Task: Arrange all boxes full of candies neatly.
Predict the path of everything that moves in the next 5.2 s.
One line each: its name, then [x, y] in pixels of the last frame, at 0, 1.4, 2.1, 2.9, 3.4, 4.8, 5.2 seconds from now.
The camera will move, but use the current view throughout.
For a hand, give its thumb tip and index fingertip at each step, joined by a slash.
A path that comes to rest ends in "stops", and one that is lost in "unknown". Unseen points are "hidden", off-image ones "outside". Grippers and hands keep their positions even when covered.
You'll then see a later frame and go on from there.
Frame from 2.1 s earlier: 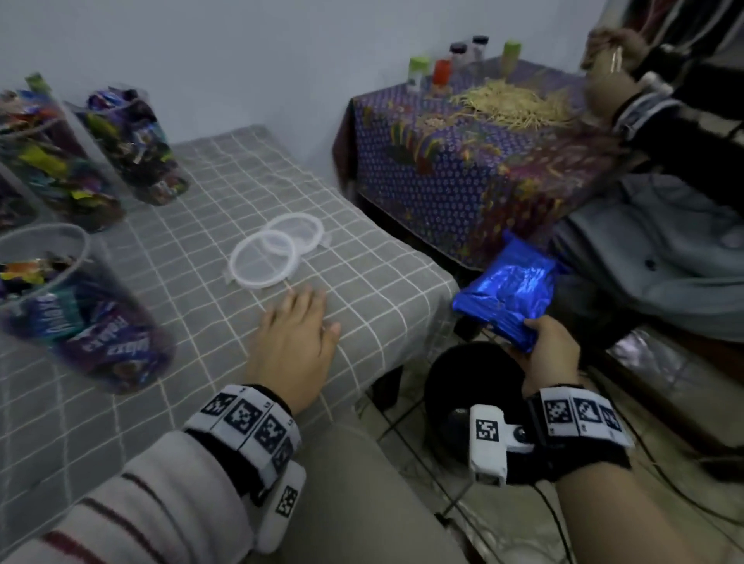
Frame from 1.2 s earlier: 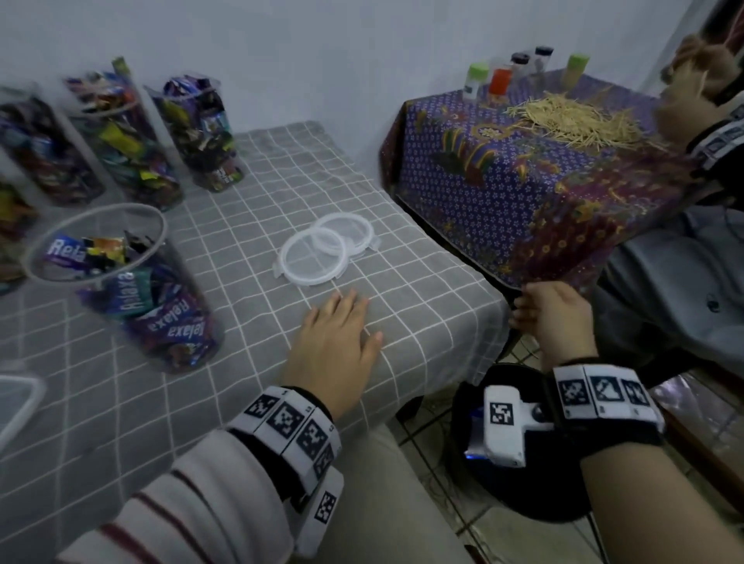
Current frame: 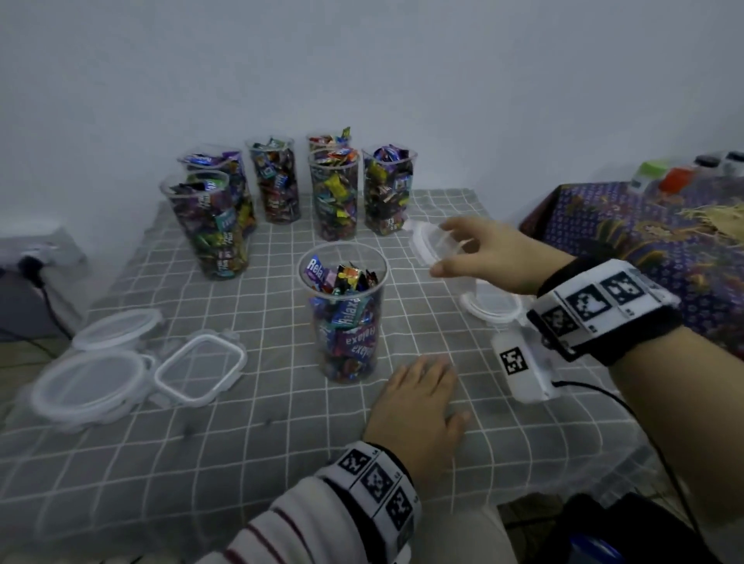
round clear box of blue and purple candies: [345, 316] [331, 320] [326, 314] [324, 315] [332, 294] [421, 189] [431, 189]
round clear box of green mixed candies: [210, 227] [210, 227] [210, 227] [210, 227] [210, 227] [248, 250] [308, 270]
round clear plastic lid: [435, 247] [317, 264] [317, 257] [314, 257] [336, 241] [435, 161] [440, 166]
left hand: [466, 410]/[456, 359] [357, 335]/[325, 269] [379, 325]/[336, 273] [377, 326]/[331, 280] [309, 283]/[260, 235] [280, 205]/[236, 197] [329, 239]/[288, 210]
right hand: [422, 267]/[430, 222] [303, 292]/[312, 237] [287, 266]/[321, 238] [290, 271]/[324, 242] [318, 279]/[347, 229] [411, 180]/[458, 150] [464, 242]/[474, 245]

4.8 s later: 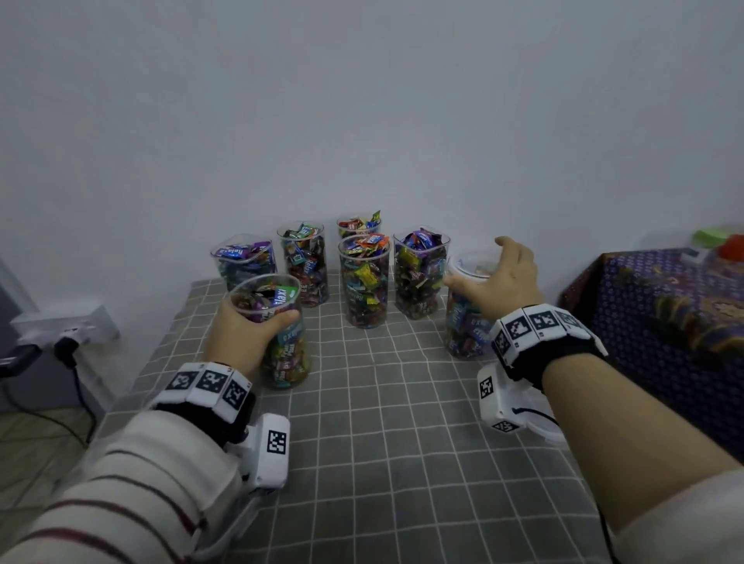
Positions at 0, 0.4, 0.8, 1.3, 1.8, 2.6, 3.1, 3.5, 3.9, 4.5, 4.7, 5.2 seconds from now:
round clear box of green mixed candies: [276, 331] [335, 357] [374, 392] [396, 428] [395, 450] [398, 451] [410, 431] [409, 434] [406, 434] [519, 368] [510, 361] [508, 358]
round clear plastic lid: [543, 414] [543, 414] [523, 406] [433, 367] [379, 390] [394, 391] [413, 377] [415, 377] [415, 375] [545, 318] [531, 309] [528, 306]
left hand: [310, 310]/[265, 294] [362, 348]/[318, 312] [409, 395]/[362, 337] [442, 436]/[394, 361] [434, 439]/[395, 368] [423, 430]/[392, 373] [430, 440]/[388, 377] [442, 458]/[408, 376] [438, 455]/[408, 379] [386, 339]/[338, 309] [370, 290]/[319, 269] [378, 272]/[321, 247]
right hand: [449, 274]/[498, 240] [510, 338]/[520, 339] [506, 409]/[517, 381] [405, 386]/[400, 300] [361, 410]/[353, 318] [360, 410]/[399, 350] [388, 405]/[427, 321] [373, 404]/[440, 320] [378, 400]/[435, 331] [506, 322]/[575, 295] [495, 319]/[558, 290] [494, 319]/[554, 290]

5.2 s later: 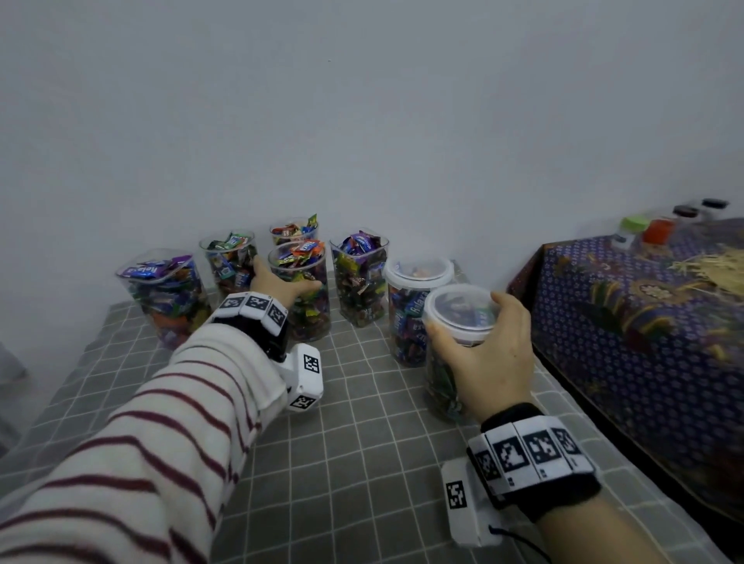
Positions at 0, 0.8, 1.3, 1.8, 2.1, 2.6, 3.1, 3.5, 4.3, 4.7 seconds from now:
round clear box of green mixed candies: [450, 363] [450, 366] [463, 348] stops
round clear box of orange and yellow candies: [305, 291] [248, 341] [195, 364] [188, 361] [190, 360] [188, 364] [158, 413] [121, 432] [121, 431] [110, 440]
square clear box of dark mixed candies: [360, 279] [360, 279] [360, 279] [357, 267] [357, 266] [320, 301] [277, 379] [256, 402] stops
square clear plastic lid: outside outside outside outside outside outside outside outside outside [237, 385]
left hand: [315, 280]/[251, 257] [271, 336]/[241, 307] [213, 365]/[191, 332] [214, 363]/[186, 329] [209, 361]/[182, 326] [208, 369]/[175, 336] [182, 426]/[160, 379] [138, 437]/[119, 396] [138, 437]/[127, 393] [138, 440]/[74, 362]
right hand: [431, 325]/[489, 290] [430, 324]/[491, 282] [331, 301]/[362, 260] [332, 287]/[393, 258] [344, 276]/[395, 247] [307, 306]/[345, 280] [269, 391]/[299, 332] [283, 400]/[302, 407] outside [251, 340]/[246, 321]

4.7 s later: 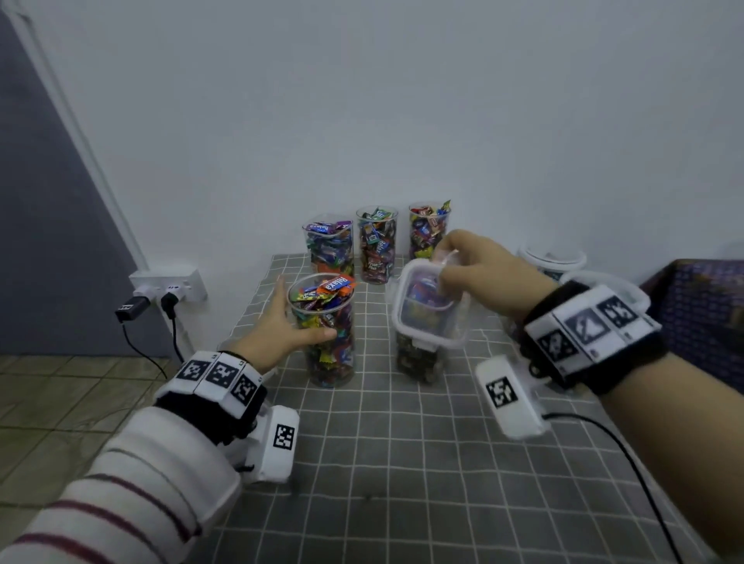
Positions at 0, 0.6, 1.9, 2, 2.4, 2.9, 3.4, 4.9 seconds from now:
square clear box of dark mixed candies: [423, 331] [425, 322] [427, 325] [427, 327] [428, 336] [442, 365] [447, 366] [525, 379]
square clear plastic lid: [429, 302] [426, 283] [424, 284] [423, 285] [425, 292] [441, 316] [448, 320] [539, 328]
left hand: [346, 332]/[292, 279] [436, 333]/[388, 291] [449, 337]/[402, 304] [448, 339]/[404, 307] [453, 350]/[409, 311] [451, 386]/[423, 325] [440, 391]/[430, 328] [274, 365]/[221, 357]
right hand: [436, 276]/[433, 262] [441, 265]/[438, 258] [404, 292]/[440, 276] [400, 299]/[443, 274] [401, 304]/[444, 286] [422, 293]/[418, 299] [440, 339]/[444, 290] [508, 354]/[570, 308]

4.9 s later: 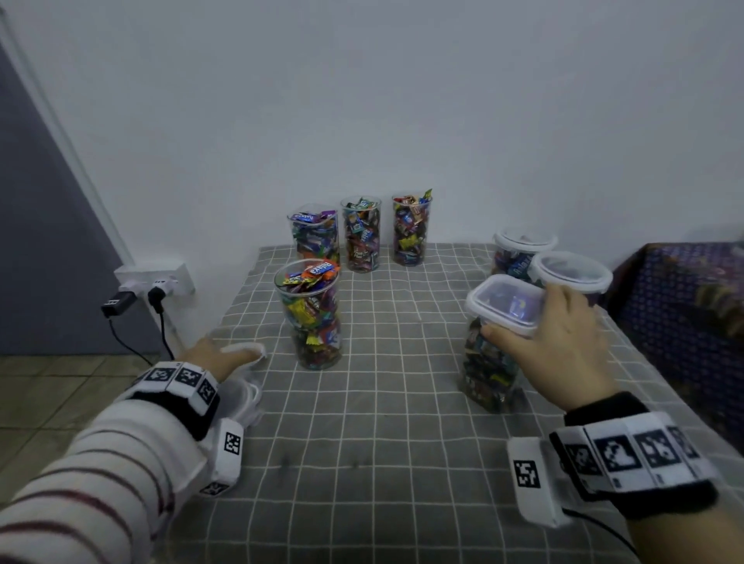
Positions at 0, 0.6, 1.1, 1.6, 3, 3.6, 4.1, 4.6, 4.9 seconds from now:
round clear box of orange and yellow candies: [312, 314] [312, 314] [313, 315] [336, 346] [343, 358] [364, 357] [380, 365] stops
square clear box of dark mixed candies: [498, 351] [490, 324] stops
round clear plastic lid: [241, 354] [240, 347] [239, 304] [335, 281] [339, 306] [364, 308] [379, 318] stops
left hand: [261, 351]/[209, 345] [267, 348]/[223, 359] [260, 305]/[225, 306] [360, 303]/[332, 262] [366, 369]/[352, 315] [384, 365]/[370, 312] [393, 380]/[384, 323] [392, 381]/[382, 327] [392, 382]/[381, 329]
right hand: [481, 328]/[538, 285] [311, 323]/[356, 279] [294, 320]/[330, 277] [317, 349]/[347, 303] [314, 324]/[348, 295] [337, 336]/[382, 281] [379, 293]/[366, 294] [386, 292]/[377, 302] [461, 300]/[482, 277]

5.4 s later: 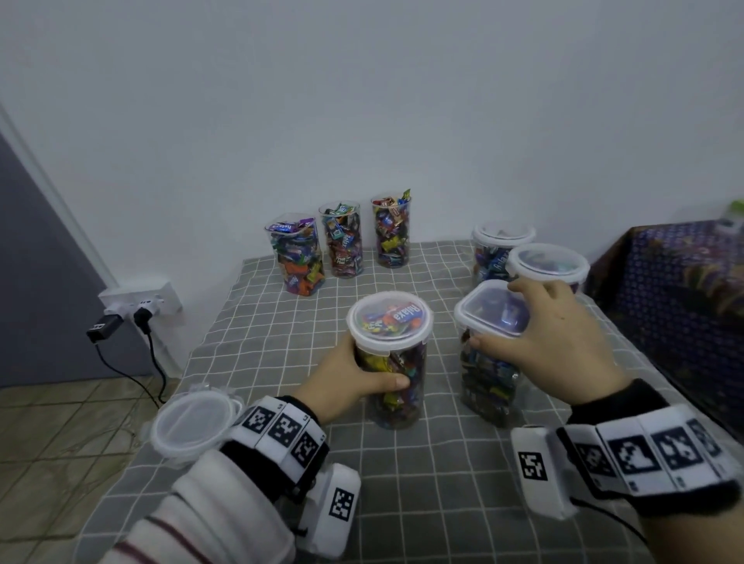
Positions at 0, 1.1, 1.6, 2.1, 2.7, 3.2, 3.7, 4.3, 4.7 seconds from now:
round clear box of orange and yellow candies: [392, 365] [478, 319] stops
square clear box of dark mixed candies: [493, 361] [596, 364] stops
square clear box of purple and orange candies: [298, 255] [298, 255] [298, 255] [298, 251] [299, 248] [303, 273] [315, 311] [325, 340] [325, 342]
round clear box of red mixed candies: [392, 230] [392, 230] [392, 230] [387, 220] [386, 222] [380, 250] [379, 292] [386, 309] [389, 309]
square clear plastic lid: [495, 309] [611, 321] stops
round clear plastic lid: [389, 319] [480, 289] stops
left hand: [412, 382]/[391, 325] [419, 329]/[381, 291] [301, 275]/[261, 258] [310, 248]/[277, 234] [312, 247]/[281, 236] [321, 277]/[286, 257] [335, 318]/[294, 292] [354, 347]/[302, 320] [258, 401]/[225, 350]
right hand: [473, 338]/[507, 283] [475, 321]/[483, 297] [356, 305]/[370, 280] [378, 241]/[404, 234] [370, 225]/[414, 213] [359, 256]/[412, 240] [356, 299]/[416, 271] [371, 342]/[425, 308] [328, 367]/[357, 319]

